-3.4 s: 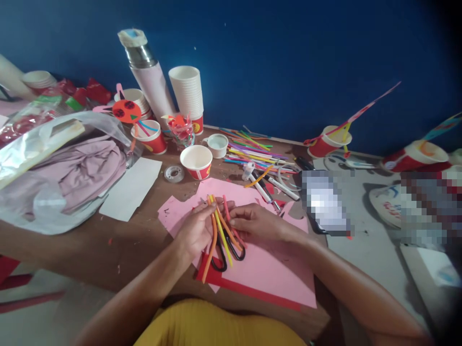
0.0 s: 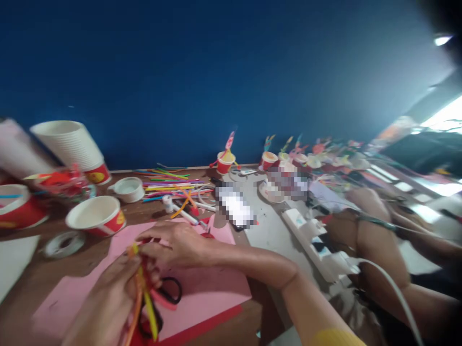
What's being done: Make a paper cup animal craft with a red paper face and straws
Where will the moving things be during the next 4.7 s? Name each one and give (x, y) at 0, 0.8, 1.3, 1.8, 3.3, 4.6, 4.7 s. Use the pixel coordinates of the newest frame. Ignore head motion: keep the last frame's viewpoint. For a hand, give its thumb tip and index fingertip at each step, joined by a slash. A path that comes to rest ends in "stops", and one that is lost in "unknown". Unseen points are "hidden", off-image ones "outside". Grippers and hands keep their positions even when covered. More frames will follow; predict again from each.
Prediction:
bunch of orange and yellow straws: (143, 286) (136, 292) (139, 298) (129, 286) (133, 287) (122, 280) (122, 280)
pink straw: hidden (152, 291) (152, 296) (139, 275) (140, 274) (130, 273) (130, 274)
right hand: (145, 247)/(137, 241) (149, 248)/(139, 247) (147, 252)/(139, 247) (147, 251)/(154, 261) (143, 275)/(147, 285) (139, 287)/(151, 289) (139, 288)/(151, 289)

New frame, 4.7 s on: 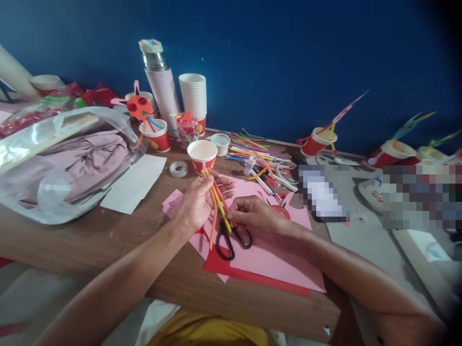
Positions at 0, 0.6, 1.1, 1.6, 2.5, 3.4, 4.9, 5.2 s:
right hand: (227, 215)/(232, 222) (225, 215)/(230, 222) (230, 223)/(234, 234) (231, 221)/(234, 231) (230, 222)/(239, 233) (231, 221)/(239, 232) (228, 222)/(235, 234) (234, 202)/(235, 215)

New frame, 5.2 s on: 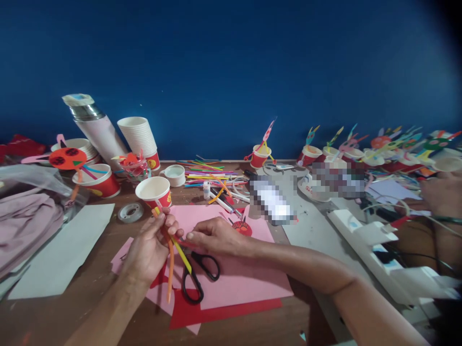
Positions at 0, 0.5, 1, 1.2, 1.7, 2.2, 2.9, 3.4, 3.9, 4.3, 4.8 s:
bunch of orange and yellow straws: (173, 243) (172, 242) (174, 241) (174, 240) (173, 242) (176, 244) (196, 280) (196, 281) (197, 279) (201, 280) (201, 287)
pink straw: (180, 242) (182, 245) (183, 244) (183, 243) (183, 245) (186, 248) (201, 287) (203, 286) (205, 285) (207, 286) (209, 286)
left hand: (170, 216)/(168, 213) (171, 216)/(169, 215) (171, 217)/(173, 212) (170, 216)/(172, 211) (171, 217)/(172, 213) (176, 220)/(176, 215) (211, 248)/(213, 255) (211, 247)/(214, 248) (212, 246)/(215, 251) (216, 248)/(218, 255) (219, 254)/(226, 266)
right hand: (188, 238)/(196, 250) (190, 235)/(197, 251) (272, 182)/(260, 166) (273, 186)/(259, 169) (277, 181)/(264, 166) (277, 175)/(266, 161) (214, 262)/(201, 230) (211, 261)/(197, 234) (212, 240)/(201, 228) (208, 244)/(198, 241) (207, 246)/(196, 244)

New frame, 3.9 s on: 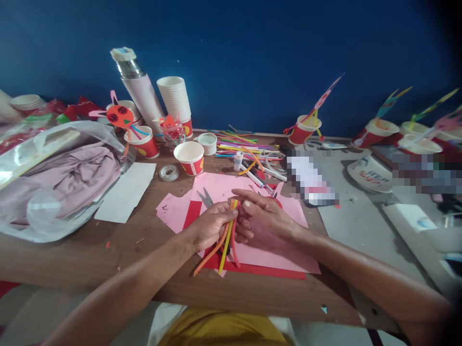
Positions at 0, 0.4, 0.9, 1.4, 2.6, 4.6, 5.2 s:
bunch of orange and yellow straws: (227, 235) (231, 235) (233, 240) (232, 239) (225, 230) (131, 214) (140, 215)
pink straw: (234, 240) (237, 241) (241, 241) (241, 240) (233, 235) (145, 213) (153, 215)
roll of clear tape: (169, 173) (169, 173) (169, 173) (169, 173) (169, 173) (160, 175) (236, 207)
left hand: (243, 210)/(245, 215) (249, 212)/(249, 219) (252, 217)/(258, 229) (254, 215)/(262, 224) (238, 203)/(243, 211) (120, 189)/(109, 186) (131, 190)/(120, 184)
right hand: (244, 204)/(232, 193) (240, 207)/(228, 204) (241, 208)/(228, 205) (242, 204)/(230, 207) (250, 203)/(239, 185) (164, 181)/(166, 183) (241, 219)/(237, 218)

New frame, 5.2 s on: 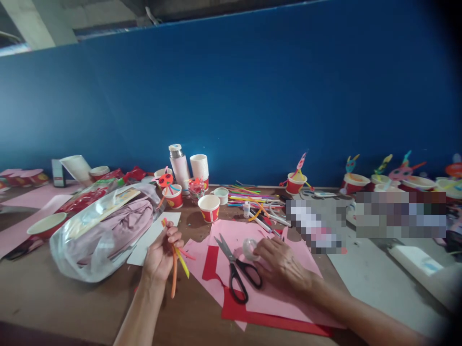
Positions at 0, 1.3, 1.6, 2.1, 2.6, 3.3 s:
bunch of orange and yellow straws: (176, 252) (180, 251) (199, 255) (223, 254) (221, 258) (226, 261)
pink straw: (185, 253) (187, 250) (208, 260) (217, 266) (226, 268) (230, 273)
roll of clear tape: (250, 249) (251, 251) (253, 244) (257, 228) (241, 225) (243, 233)
left hand: (172, 230)/(168, 225) (177, 226)/(173, 224) (199, 226)/(200, 225) (234, 220)/(234, 227) (231, 224)/(224, 239) (244, 240)/(239, 230)
right hand: (256, 260)/(253, 259) (253, 262)/(252, 259) (254, 255)/(252, 251) (266, 230)/(260, 234) (247, 236)/(243, 235) (244, 251)/(246, 246)

